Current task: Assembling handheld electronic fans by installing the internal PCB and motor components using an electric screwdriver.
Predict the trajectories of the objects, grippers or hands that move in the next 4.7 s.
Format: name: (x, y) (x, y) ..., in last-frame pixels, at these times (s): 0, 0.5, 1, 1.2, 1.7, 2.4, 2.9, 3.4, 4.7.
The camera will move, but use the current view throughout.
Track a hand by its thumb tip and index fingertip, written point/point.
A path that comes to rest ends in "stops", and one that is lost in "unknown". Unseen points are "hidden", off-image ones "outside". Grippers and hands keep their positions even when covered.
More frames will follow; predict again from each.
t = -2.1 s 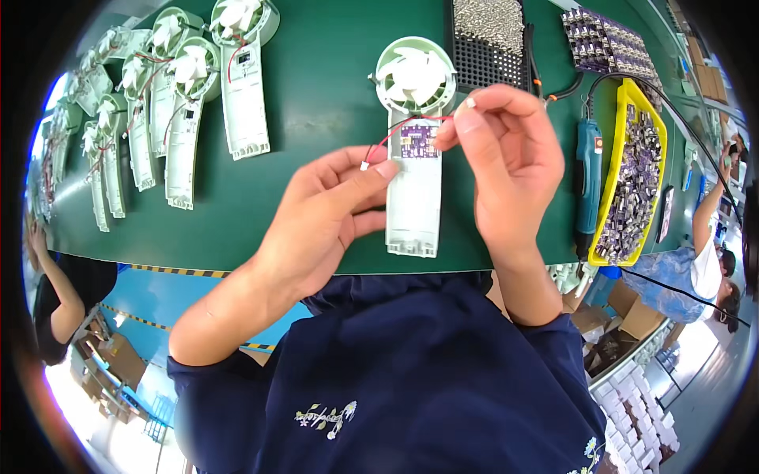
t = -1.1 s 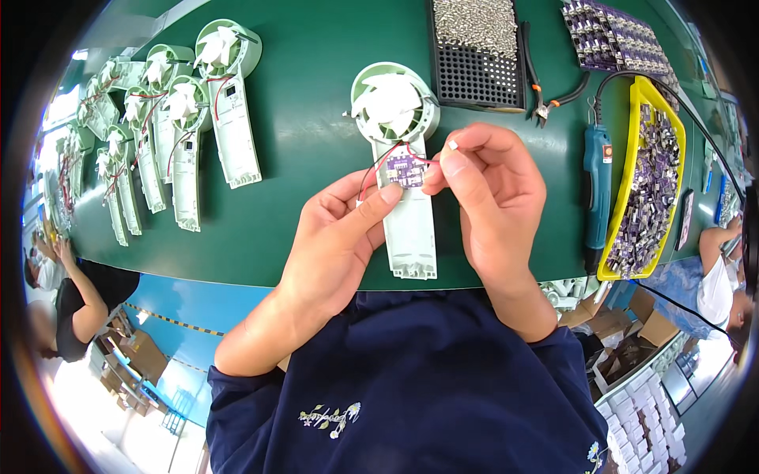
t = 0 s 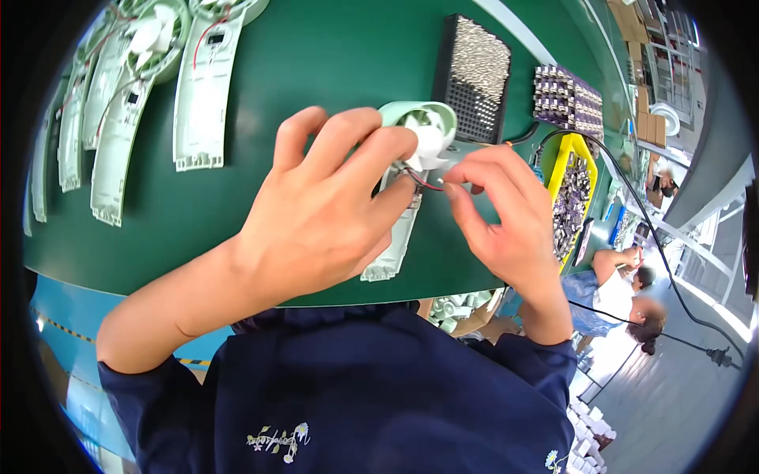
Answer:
mint green handheld fan housing: (406, 187) (414, 191) (420, 188) (423, 187) (410, 189) (400, 195) (401, 193) (402, 195) (422, 177)
left hand: (368, 206)/(397, 179) (371, 210)/(393, 186) (374, 214)/(395, 187) (375, 214)/(396, 189) (380, 205)/(386, 190) (366, 215)/(365, 183) (380, 212)/(380, 200) (387, 224)/(395, 198) (399, 211)/(394, 178)
right hand: (454, 183)/(457, 175) (441, 211)/(437, 200) (444, 210)/(435, 197) (445, 212)/(434, 200) (439, 216)/(427, 193) (407, 199)/(402, 190) (412, 199)/(407, 190) (422, 214)/(418, 201) (450, 221)/(433, 203)

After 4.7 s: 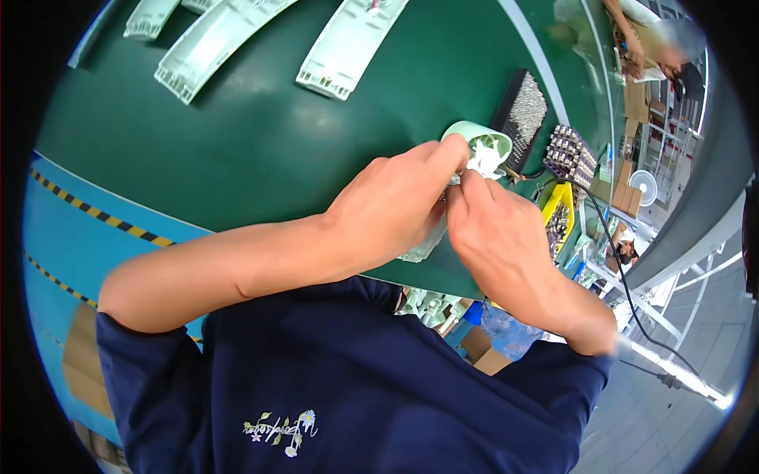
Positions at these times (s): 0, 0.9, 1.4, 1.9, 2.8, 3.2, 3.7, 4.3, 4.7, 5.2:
mint green handheld fan housing: (455, 184) (589, 105) stops
mint green handheld fan housing: (356, 39) (356, 39) (364, 14) (395, 154) (398, 165) (392, 164) (376, 159) (368, 153) (370, 153) (377, 158)
small purple circuit board: hidden hidden hidden (565, 243) (405, 171) (406, 171) (390, 165) (381, 160) (384, 161) (392, 165)
teal electric screwdriver: (534, 214) (534, 214) (534, 214) (534, 214) (534, 214) (534, 214) (534, 214) (634, 237) (628, 212) (627, 232)
left hand: (437, 204)/(447, 175) outside outside/(384, 4) (374, 150)/(415, 139) (389, 149)/(406, 135) (387, 176)/(407, 153) (374, 174)/(389, 159) (362, 169)/(379, 154) (367, 168)/(382, 155) (372, 171)/(388, 158)
right hand: (475, 223)/(469, 204) (448, 246)/(444, 238) (546, 255)/(555, 249) (561, 245)/(565, 229) (403, 193)/(415, 162) (399, 191)/(415, 158) (507, 244)/(522, 243) (611, 308)/(629, 253) (606, 274)/(624, 216) (606, 312)/(639, 242)

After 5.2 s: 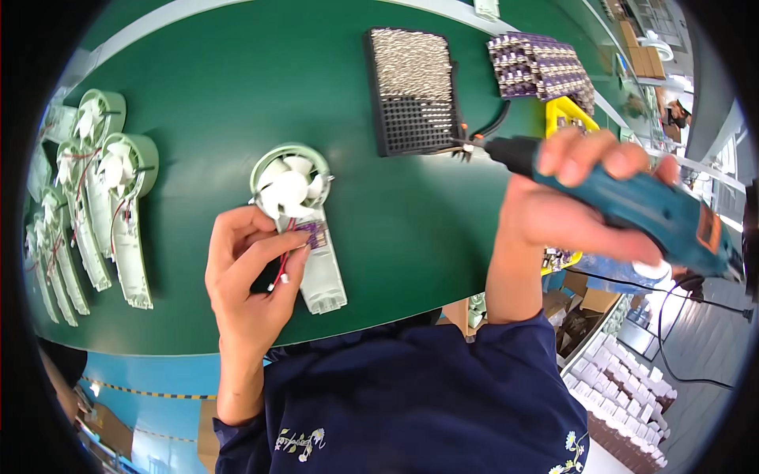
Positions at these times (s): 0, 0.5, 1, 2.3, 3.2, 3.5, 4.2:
mint green handheld fan housing: (305, 228) (318, 219) (325, 222) (318, 226) (322, 226) (329, 222) (330, 223)
small purple circuit board: (310, 235) (327, 227) (330, 225) (324, 231) (327, 229) (333, 226) (333, 227)
teal electric screwdriver: (623, 199) (477, 363) (381, 420) (445, 235) stops
left hand: (299, 250)/(296, 237) (312, 241)/(309, 228) (320, 245)/(315, 233) (306, 233)/(301, 221) (309, 231)/(302, 220) (314, 229)/(309, 218) (320, 228)/(311, 219)
right hand: (648, 295)/(675, 161) (509, 467)/(630, 369) outside/(420, 465) (337, 221)/(330, 204) (374, 229)/(353, 224) (373, 222)/(359, 218) (374, 231)/(361, 221)

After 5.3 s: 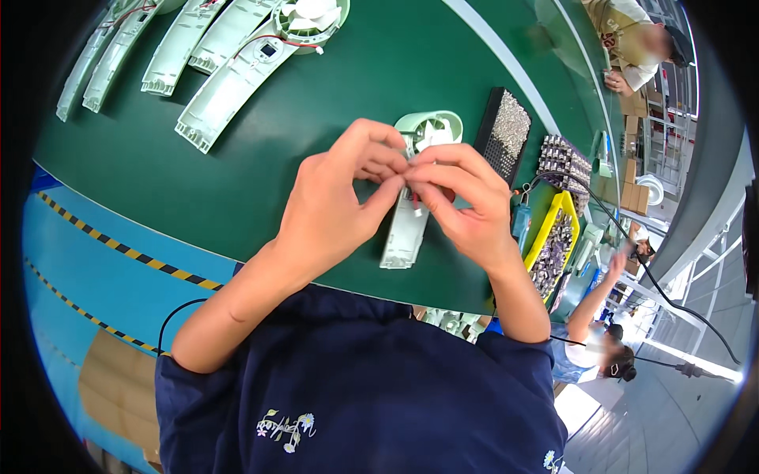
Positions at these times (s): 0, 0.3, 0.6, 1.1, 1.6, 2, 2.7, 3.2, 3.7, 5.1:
mint green handheld fan housing: (414, 190) (413, 186) (420, 186) (422, 181) (421, 176) (424, 173) (506, 47) outside (557, 47) (557, 47)
mint green handheld fan housing: (251, 65) (251, 65) (251, 65) (251, 65) (251, 65) (251, 65) (251, 65) (305, 39) (390, 167) (391, 178)
left hand: (398, 180)/(396, 146) (377, 213)/(393, 193) (398, 220)/(406, 179) (393, 196)/(400, 166) (402, 193)/(402, 170) (406, 198)/(408, 182) (276, 82)/(265, 11) (299, 75)/(311, 65) (390, 167)/(406, 163) (383, 165)/(394, 160)
right hand: (423, 181)/(413, 164) (425, 210)/(413, 197) (421, 208)/(413, 194) (441, 198)/(440, 187) (442, 199)/(446, 187) (463, 205)/(451, 191) (519, 49)/(519, 41) outside (566, 229)/(564, 218) (470, 213)/(469, 187)

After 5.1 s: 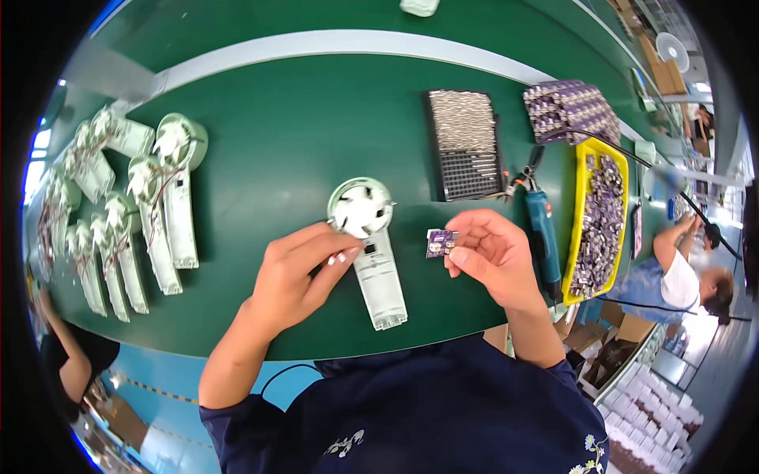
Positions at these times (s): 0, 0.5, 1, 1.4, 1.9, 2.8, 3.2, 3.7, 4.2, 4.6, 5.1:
small purple circuit board: (441, 243) (401, 246) (374, 256) (371, 257) (374, 254) (368, 255) (368, 254) (374, 251) stops
teal electric screwdriver: (543, 239) (543, 239) (543, 239) (543, 239) (543, 239) (617, 196) (615, 193) (598, 298) (481, 355) (472, 350) (599, 238)
left hand: (350, 254)/(355, 245) (355, 252)/(359, 243) (351, 245)/(353, 237) (351, 248)/(350, 240) (363, 263)/(366, 250) (355, 262)/(354, 250) (356, 263)/(354, 250) (365, 262)/(364, 244) (370, 263)/(371, 246) stops
right hand: (456, 250)/(445, 222) (415, 257)/(403, 225) (390, 269)/(382, 242) (384, 272)/(379, 244) (499, 235)/(523, 206) (645, 254)/(628, 153) (637, 255)/(621, 148) (636, 387)/(671, 277) (509, 447)/(526, 341) (494, 447)/(490, 347) (637, 283)/(596, 201)

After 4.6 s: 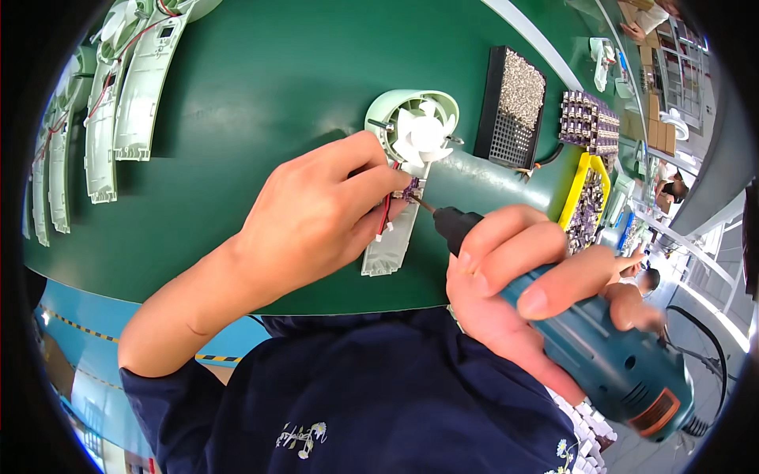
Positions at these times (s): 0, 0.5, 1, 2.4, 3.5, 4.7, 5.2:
mint green handheld fan housing: (400, 182) (405, 181) (408, 178) (419, 175) (413, 177) (414, 180) (422, 179)
small purple circuit board: (409, 188) (411, 184) (417, 182) (422, 178) hidden (414, 182) (422, 182)
teal electric screwdriver: (575, 326) (629, 251) (534, 269) stops
left hand: (391, 201)/(406, 181) (394, 195)/(405, 176) (395, 195)/(413, 178) (399, 182)/(418, 160) (405, 181)/(413, 158) (401, 190)/(417, 161) (408, 188)/(418, 158)
right hand: (566, 427)/(654, 317) (648, 295)/(639, 217) (507, 233)/(525, 215) (452, 190)/(450, 181) (431, 185)/(410, 179) (453, 173)/(448, 164) (449, 183)/(447, 172)

